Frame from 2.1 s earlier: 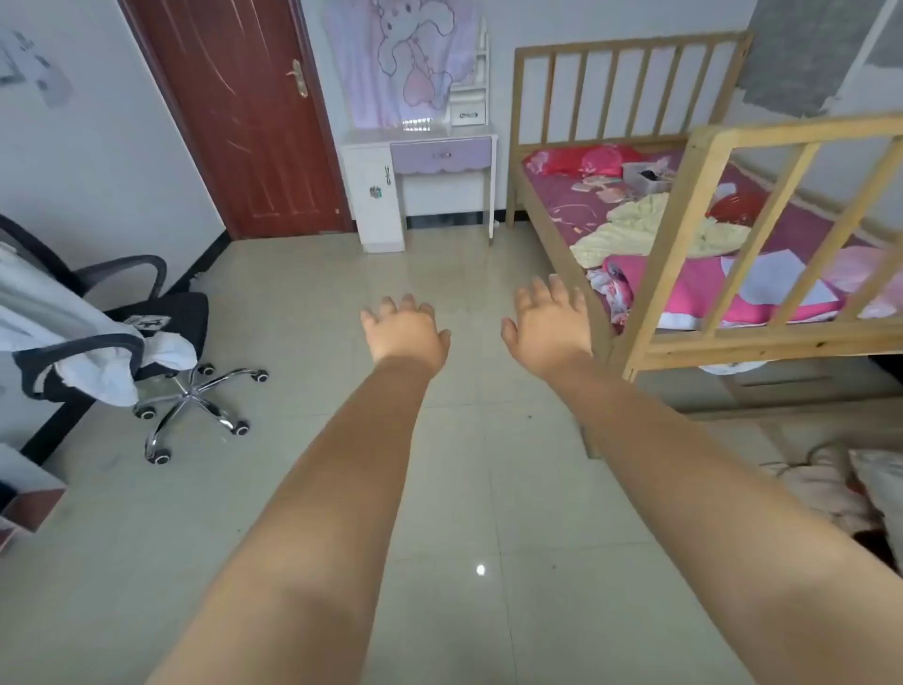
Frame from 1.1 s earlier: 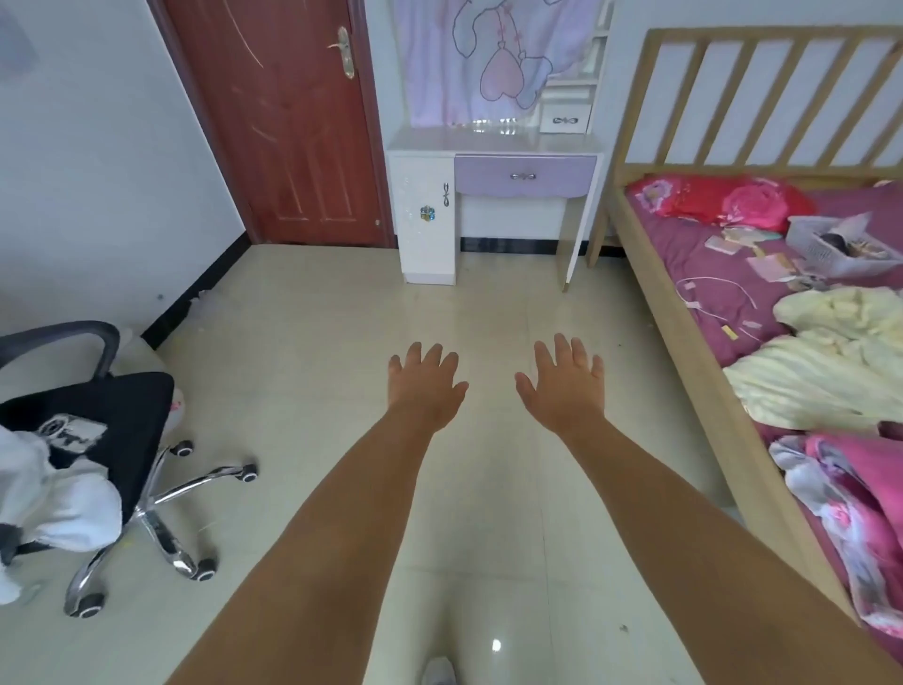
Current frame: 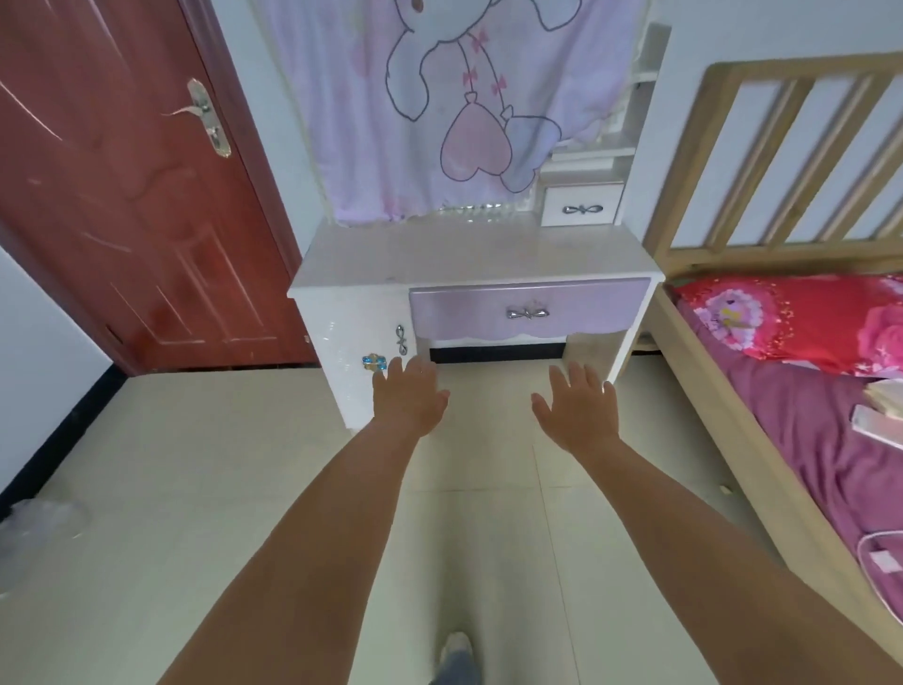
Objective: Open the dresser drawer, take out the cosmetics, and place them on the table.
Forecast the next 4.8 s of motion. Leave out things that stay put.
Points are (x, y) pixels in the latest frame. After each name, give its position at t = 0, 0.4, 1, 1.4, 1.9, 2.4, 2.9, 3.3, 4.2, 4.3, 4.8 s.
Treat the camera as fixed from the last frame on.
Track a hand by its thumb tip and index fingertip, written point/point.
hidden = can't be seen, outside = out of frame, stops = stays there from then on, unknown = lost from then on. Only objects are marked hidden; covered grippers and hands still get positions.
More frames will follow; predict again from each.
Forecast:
lilac dresser drawer: (528, 311) (528, 311) (530, 306) (530, 311) (529, 315) (524, 319) (527, 327) (481, 339) stops
rectangular UNNY foundation bottle: hidden hidden hidden (462, 320) (462, 320) (462, 320) (462, 320) (460, 337) (366, 289) (345, 281) (317, 270)
white oval cosmetic bottle: hidden hidden hidden (458, 297) (458, 297) (458, 297) (458, 297) (450, 309) (394, 254) (377, 259) (346, 269)
left hand: (442, 385)/(426, 364) (465, 303)/(457, 288) (459, 309)/(458, 296) (451, 315)/(453, 308) (452, 342)/(457, 329) (450, 354)/(458, 339) (468, 340)/(461, 342) (445, 347)/(445, 344) (367, 303)/(359, 306) (346, 295)/(339, 296) (320, 276)/(307, 278)
right hand: (536, 394)/(553, 364) (538, 312)/(553, 312) (518, 313)/(517, 305) (520, 330)/(520, 327) (531, 328)/(533, 318) (525, 336)/(533, 337) (508, 348)/(518, 349) (470, 332)/(459, 318) (399, 264)/(406, 250) (379, 263)/(385, 254) (354, 257)/(359, 255)

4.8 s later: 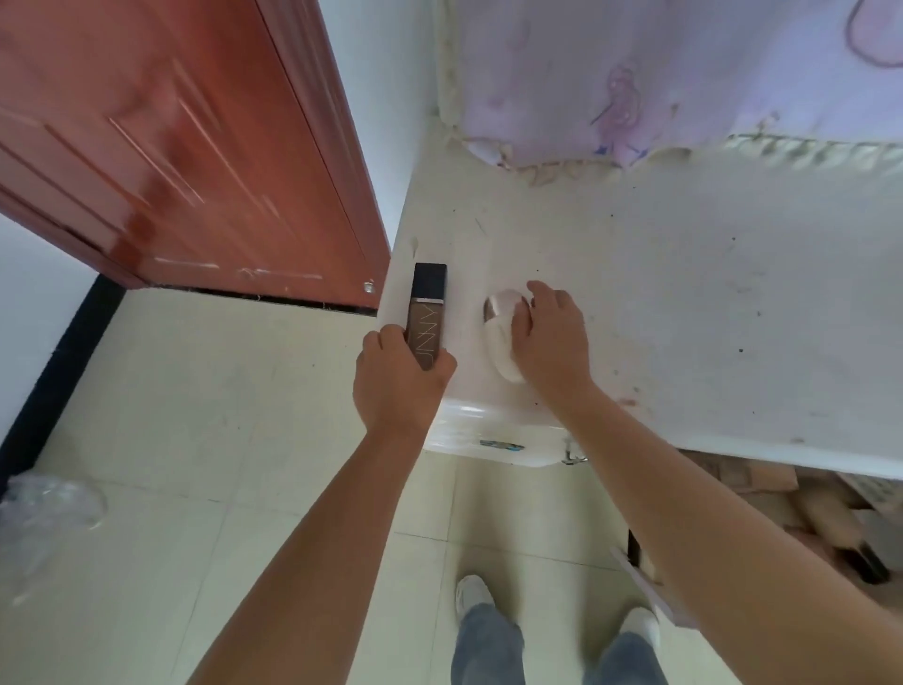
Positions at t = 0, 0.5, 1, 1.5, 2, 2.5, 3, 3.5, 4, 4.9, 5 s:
white oval cosmetic bottle: (505, 335) (497, 327) (478, 321) stops
mauve square blush compact: (700, 471) (700, 471) (700, 471) (714, 501) (752, 502) (575, 357) (561, 356) stops
small pink blush compact: (811, 551) (811, 551) (797, 555) (775, 531) (826, 538) (655, 354) (645, 351) stops
slim concealer tube with black cap: (682, 514) (682, 514) (682, 514) (682, 514) (682, 514) (682, 514) (689, 509) (697, 503) (706, 496) (653, 216) (660, 209)
peach-brown contour palette: (759, 476) (759, 476) (759, 476) (759, 476) (759, 476) (759, 476) (759, 476) (748, 471) (765, 536) (722, 367) (724, 363)
left hand: (438, 348)/(403, 342) (453, 361)/(412, 341) (711, 524)/(700, 468) (705, 528)/(695, 478) (750, 545)/(723, 484) (566, 385)/(570, 330) (684, 526)/(688, 524) (678, 526)/(668, 492) (727, 492)/(699, 445) (666, 206)/(638, 194) (673, 211)/(647, 195)
right hand: (528, 300)/(534, 278) (533, 311)/(544, 292) (814, 569)/(804, 542) (808, 541)/(771, 516) (831, 567)/(814, 511) (655, 370)/(644, 334) (773, 502)/(767, 502) (737, 478)/(757, 441) (760, 530)/(751, 505) (738, 330)/(738, 323) (752, 317)/(742, 316)

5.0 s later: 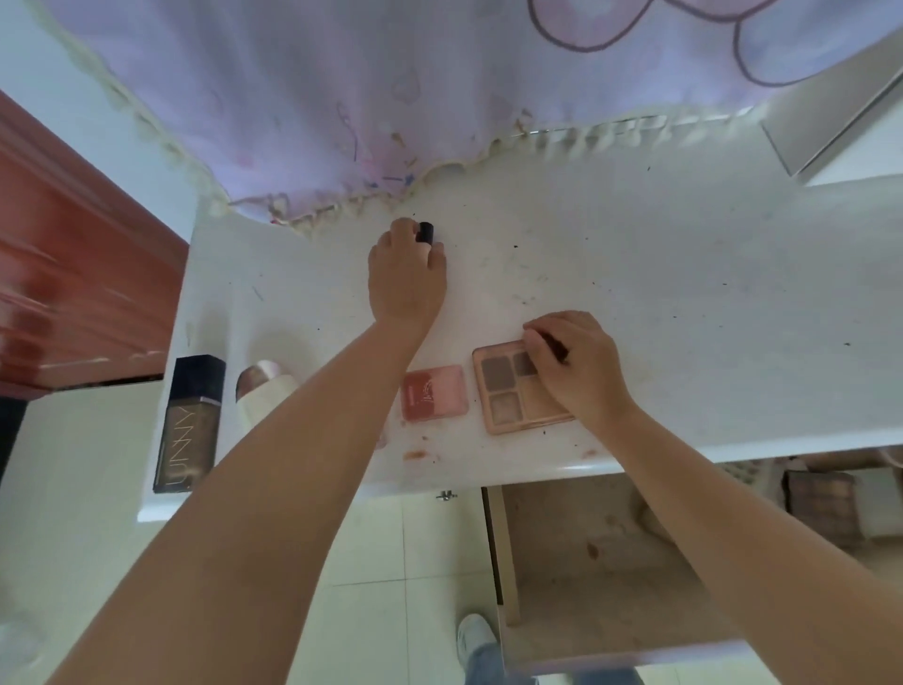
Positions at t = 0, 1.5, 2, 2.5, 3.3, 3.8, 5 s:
slim concealer tube with black cap: (423, 240) (440, 253) stops
rounded beige foundation bottle with black cap: hidden (625, 547) (611, 528) (623, 376) (608, 383) stops
clear false eyelash tray: (748, 476) (693, 471) (779, 575) (754, 381) (719, 352) stops
small clear concealer palette: (667, 472) (667, 472) (667, 472) (667, 472) (667, 472) (679, 529) (821, 345)
dark nine-pan eyeshadow palette: (823, 506) (823, 506) (823, 506) (823, 506) (765, 501) (753, 506) outside
left hand: (432, 241)/(411, 227) (660, 586)/(621, 547) (653, 537)/(592, 480) (642, 386)/(603, 349) (677, 549)/(656, 494) (662, 546)/(658, 494) (853, 382)/(844, 318)
right hand: (530, 334)/(525, 332) (683, 440)/(750, 413) (795, 543)/(771, 536) (813, 367)/(776, 361) (766, 546)/(773, 475) (766, 530)/(771, 482) outside

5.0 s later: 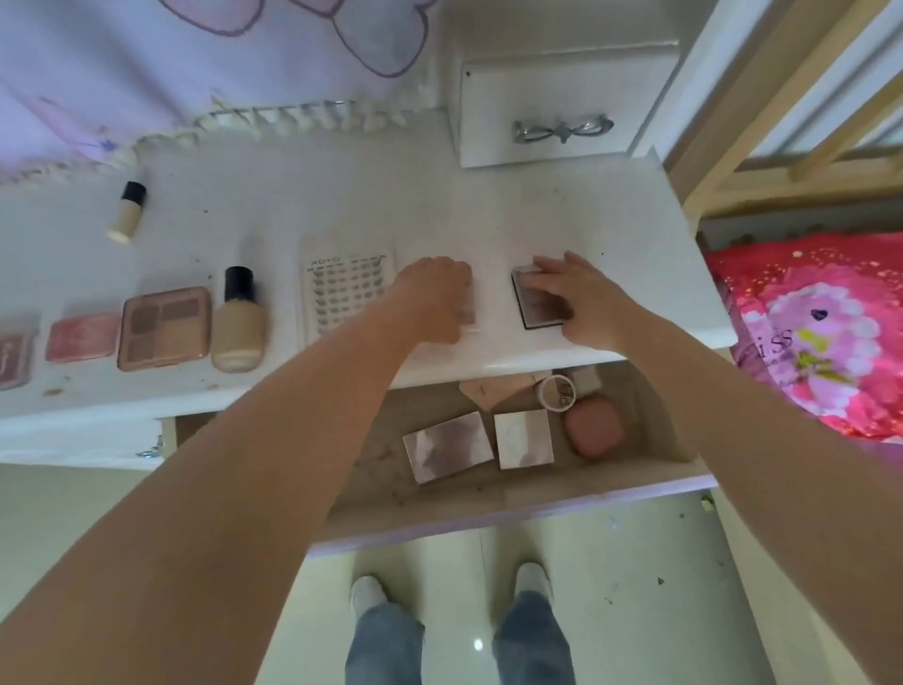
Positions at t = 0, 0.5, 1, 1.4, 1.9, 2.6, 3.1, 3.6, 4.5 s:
mirrored rectangular palette: (447, 446) (449, 443) (441, 448) (424, 454) (523, 379) (589, 264) (591, 209) (619, 203) (619, 203)
white square compact: (523, 439) (518, 441) (508, 436) (514, 433) (626, 345) (664, 295) (657, 294) (671, 285) (678, 290)
small round white jar: (556, 393) (556, 393) (556, 393) (556, 393) (556, 393) (556, 393) (556, 393) (556, 393) (551, 419)
left hand: (454, 327)/(464, 276) (480, 477)/(462, 418) (454, 443)/(448, 415) (433, 463)/(422, 429) (507, 460)/(507, 371) (594, 294)/(611, 224) (586, 235)/(612, 180) (607, 236)/(613, 200) (498, 450)/(475, 408)
right hand: (573, 320)/(523, 277) (528, 473)/(513, 424) (499, 447)/(487, 411) (492, 456)/(473, 408) (612, 391)/(626, 313) (644, 337)/(645, 287) (639, 331)/(651, 292) (655, 310)/(683, 301) (558, 422)/(548, 399)

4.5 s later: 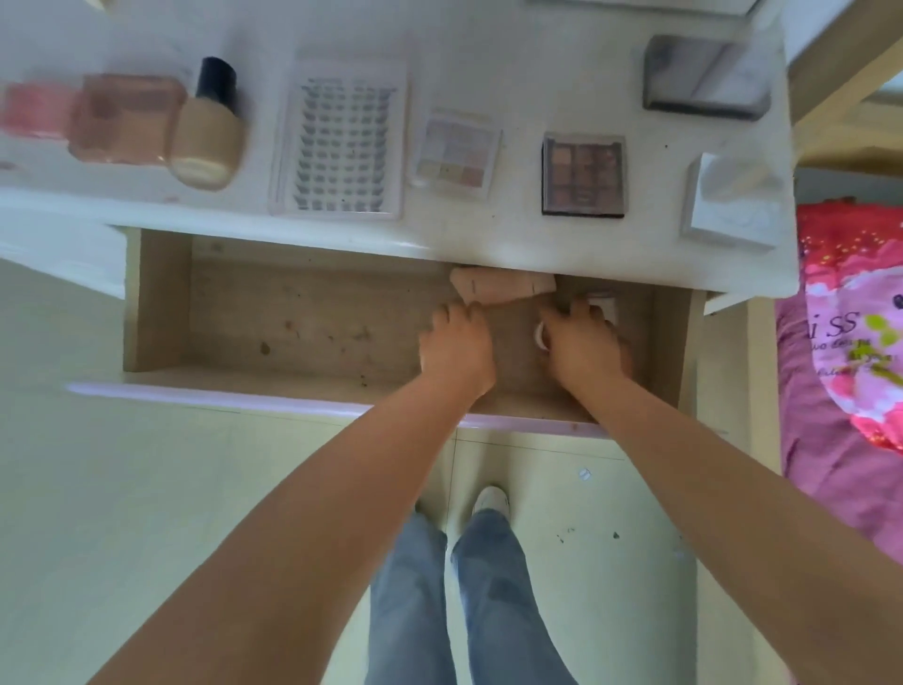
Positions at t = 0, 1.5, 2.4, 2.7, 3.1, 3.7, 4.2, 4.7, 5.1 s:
lilac dresser drawer: (402, 346) (402, 346) (402, 346) (402, 346) (402, 346) (402, 346) (402, 346) (402, 346) (425, 317)
peach cosmetic tube: (499, 285) (542, 29) (513, 65) stops
small round white jar: (546, 335) (618, 68) stops
rounded pink cushion compact: (597, 357) (597, 357) (697, 387) (684, 386) (669, 359) (451, 35) (462, 29) (469, 14) (469, 14)
tiny square eyeshadow case: (602, 308) (602, 308) (602, 301) (575, 320) (532, 350) (355, 41) (367, 26) (378, 12) (378, 12)
left hand: (477, 351)/(465, 302) (554, 114)/(533, 57) (596, 342)/(609, 302) (571, 352)/(577, 331) (543, 362)/(550, 312) (355, 45)/outside (392, 39)/outside (336, 162)/(346, 139) (328, 415)/(316, 385)
right hand: (552, 337)/(548, 312) (660, 151)/(653, 156) (679, 411)/(701, 348) (670, 406)/(692, 354) (650, 395)/(658, 325) (437, 80)/(437, 6) (472, 70)/outside (459, 175)/(445, 143) (496, 434)/(502, 396)

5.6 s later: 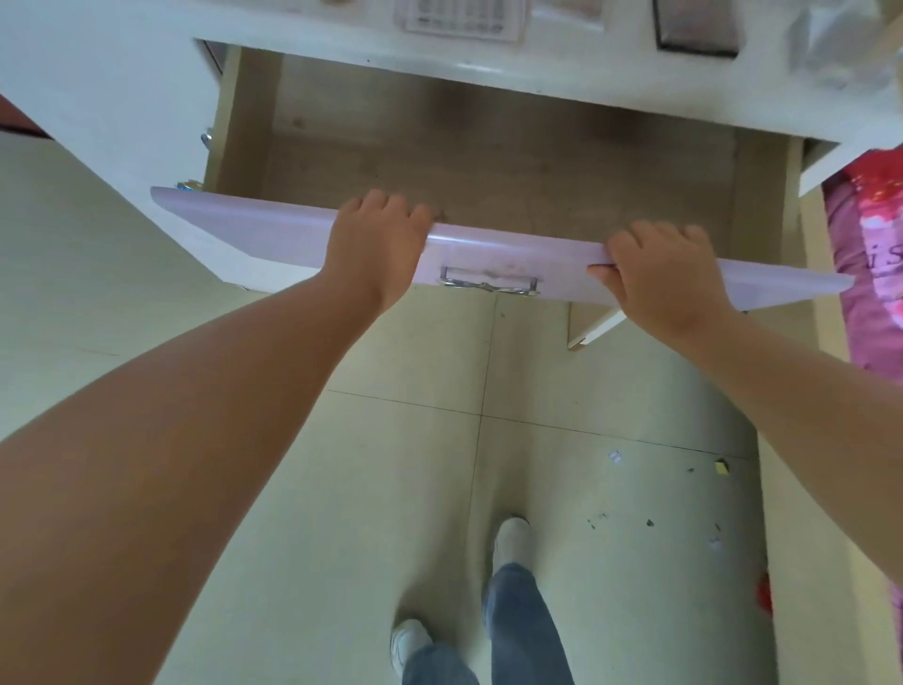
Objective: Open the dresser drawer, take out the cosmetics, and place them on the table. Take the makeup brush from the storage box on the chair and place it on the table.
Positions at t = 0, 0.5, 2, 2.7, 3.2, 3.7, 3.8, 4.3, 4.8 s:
left hand: (399, 224)/(407, 205) (353, 212)/(382, 187) unknown
right hand: (604, 259)/(629, 260) (619, 204)/(635, 159) unknown

